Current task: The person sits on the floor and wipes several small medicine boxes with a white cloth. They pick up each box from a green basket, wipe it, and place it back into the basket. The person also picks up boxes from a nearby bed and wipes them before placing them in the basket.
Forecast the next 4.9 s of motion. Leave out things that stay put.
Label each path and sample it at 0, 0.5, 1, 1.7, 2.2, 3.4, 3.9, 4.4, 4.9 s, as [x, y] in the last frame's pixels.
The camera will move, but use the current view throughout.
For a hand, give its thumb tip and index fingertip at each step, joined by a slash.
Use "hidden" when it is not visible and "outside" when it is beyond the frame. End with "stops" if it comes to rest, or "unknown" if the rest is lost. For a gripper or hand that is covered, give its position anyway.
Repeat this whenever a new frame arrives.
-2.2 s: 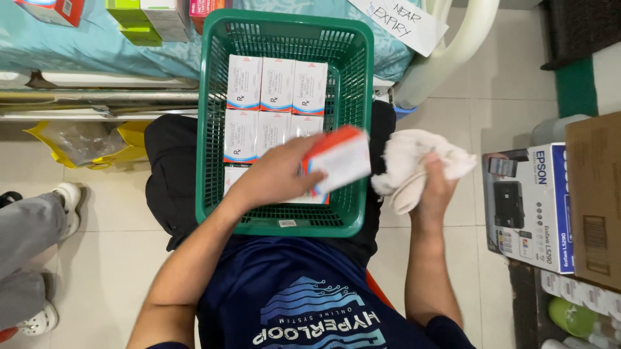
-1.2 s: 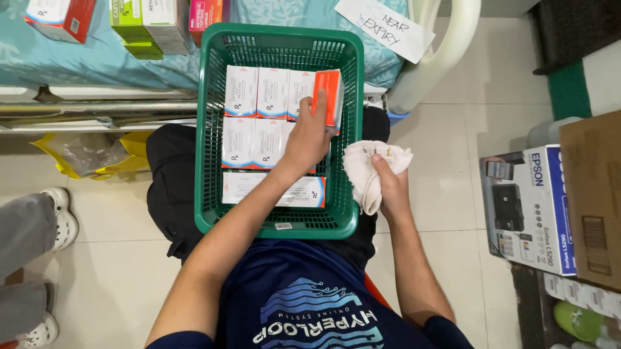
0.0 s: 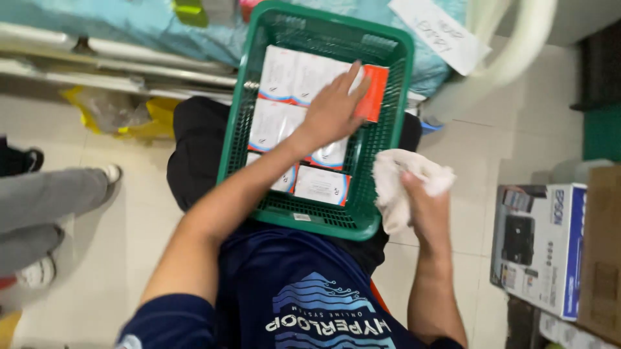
white cloth: [404, 184] [331, 270] [332, 267] [410, 206] [349, 143] [320, 148] [345, 152] [360, 121] [401, 101]
red and white medicine box: hidden hidden hidden outside [309, 146] [327, 116] [326, 133] [325, 146] [351, 140]
right hand: [409, 178]/[408, 161] [361, 279]/[324, 259] [352, 284]/[326, 257] [428, 207]/[414, 190] [327, 175]/[335, 131] [321, 174]/[322, 137] [333, 170]/[330, 144] [342, 145]/[354, 116] [401, 115]/[387, 95]

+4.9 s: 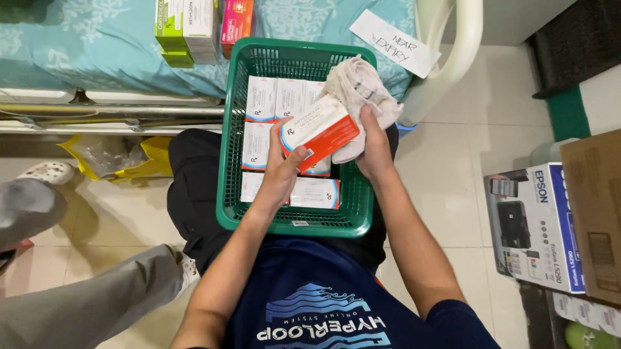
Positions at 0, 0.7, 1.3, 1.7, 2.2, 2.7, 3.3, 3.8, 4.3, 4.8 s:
white cloth: [363, 97] [356, 104] [300, 158] [295, 166] [362, 109] [350, 174] [349, 169] [349, 169] [359, 153] [470, 151]
red and white medicine box: [318, 133] [316, 144] [301, 118] [299, 120] [355, 162] [330, 222] [314, 225] [311, 215] [339, 197] [337, 168]
left hand: [301, 146]/[291, 118] [306, 158]/[304, 113] [275, 135]/[310, 116] [261, 138]/[307, 123] [346, 201]/[336, 139] [329, 256]/[311, 185] [307, 271]/[307, 185] [305, 260]/[304, 176] [341, 239]/[327, 162] [338, 209]/[326, 137]
right hand: [365, 109]/[350, 95] [341, 125]/[339, 107] [295, 170]/[300, 139] [296, 174]/[293, 144] [366, 133]/[346, 126] [347, 187]/[344, 173] [349, 185]/[340, 158] [352, 181]/[341, 159] [355, 179]/[353, 154] [490, 156]/[463, 141]

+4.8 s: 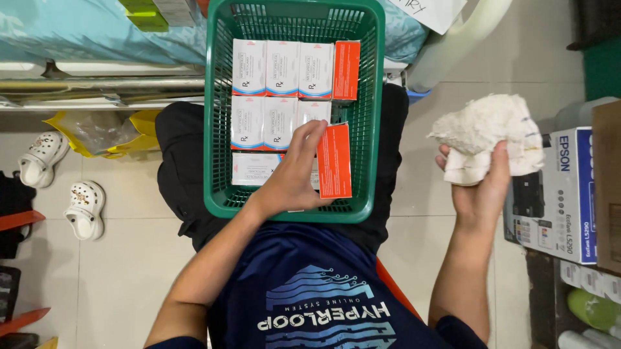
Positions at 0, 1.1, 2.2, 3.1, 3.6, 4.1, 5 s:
white cloth: [488, 136] [452, 135] [394, 134] [431, 124] hidden hidden [396, 134]
dark green plastic basket: [294, 109] [294, 109] [294, 109] [316, 129] [269, 141] [284, 135] [288, 143]
red and white medicine box: [334, 161] [347, 128] [233, 147] stops
left hand: [335, 200]/[323, 121] [346, 167]/[339, 105] [298, 156]/[301, 108] [230, 160]/[234, 140] [214, 182]/[215, 162] [228, 184]/[217, 155] [213, 199]/[197, 154]
right hand: [511, 144]/[481, 123] [455, 141]/[449, 122] [357, 158]/[374, 127] [410, 135]/[400, 124] unknown

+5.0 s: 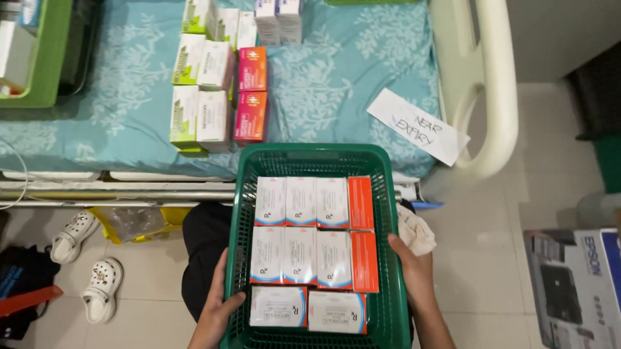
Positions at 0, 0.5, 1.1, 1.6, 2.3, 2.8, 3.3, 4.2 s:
white cloth: [415, 231] [395, 233] [310, 210] [310, 218] [381, 219] [323, 220] [314, 218] [326, 228]
dark green plastic basket: [314, 250] [290, 246] [235, 265] [211, 268] [212, 279] [212, 279] [217, 259] [214, 261]
green and white Carvedilol box: [184, 116] [184, 116] [184, 116] [184, 116] [174, 114] [160, 116] [111, 178] [125, 186]
left hand: [241, 299]/[228, 252] [222, 314]/[214, 269] [188, 329]/[180, 319] [172, 287]/[147, 269] [197, 152]/[183, 111] [188, 140]/[163, 110] [140, 202]/[101, 183] [155, 211]/[116, 187]
right hand: [389, 234]/[392, 208] [369, 238]/[374, 209] [296, 226]/[293, 202] [292, 232]/[290, 203] [384, 215]/[378, 195] [314, 233]/[317, 213] [303, 240]/[310, 211] [308, 243]/[302, 209]

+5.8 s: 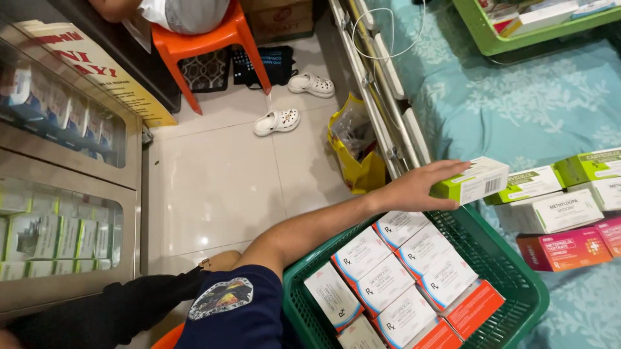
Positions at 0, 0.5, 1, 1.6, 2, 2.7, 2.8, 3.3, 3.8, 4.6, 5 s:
white cloth: hidden hidden hidden outside [520, 337] [478, 335] [511, 341] [535, 344] [523, 342] [519, 337] [513, 331]
green and white Carvedilol box: [472, 181] [481, 178] [542, 248] [504, 344] [483, 346] [538, 304] [556, 315] [512, 308] [513, 292] [523, 313] [522, 298]
left hand: [454, 206]/[470, 162] [463, 202]/[476, 162] [493, 279]/[530, 236] outside/[566, 305] outside/[547, 295] outside/[558, 276] outside/[571, 293] [475, 344]/[539, 260] [482, 348]/[542, 250] [478, 347]/[572, 291] [477, 338]/[570, 271]

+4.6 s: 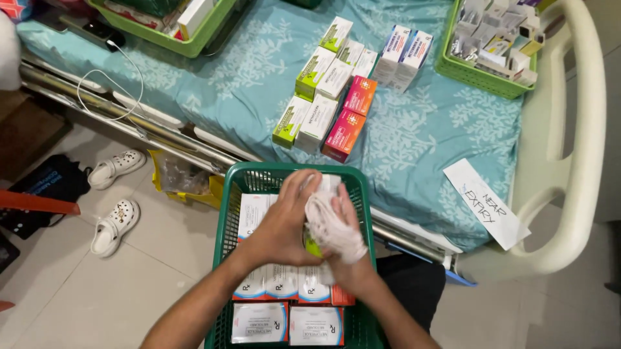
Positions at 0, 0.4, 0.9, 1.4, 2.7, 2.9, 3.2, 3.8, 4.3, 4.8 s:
white cloth: [333, 228] [323, 229] [344, 229] [353, 205] [360, 204] [362, 209] [364, 207] [352, 239] [344, 215] [365, 220]
green and white Carvedilol box: [320, 213] [310, 206] [305, 208] [320, 226] [320, 202] [319, 208] [332, 220] [322, 204] [320, 217] [326, 206]
left hand: [327, 256]/[320, 178] [319, 252]/[307, 170] [319, 253]/[292, 184] [323, 263]/[311, 192] [326, 256]/[305, 174] [322, 258]/[294, 180] [328, 266]/[318, 191] [330, 256]/[308, 174] [330, 253]/[326, 178] [331, 255]/[306, 173]
right hand: [320, 241]/[339, 196] [319, 239]/[331, 197] [332, 225]/[316, 206] [333, 213]/[332, 185] [351, 208]/[336, 189] [352, 207]/[335, 191] [350, 207]/[332, 197] [354, 209]/[322, 197] [334, 220]/[344, 188] [353, 225]/[335, 211]

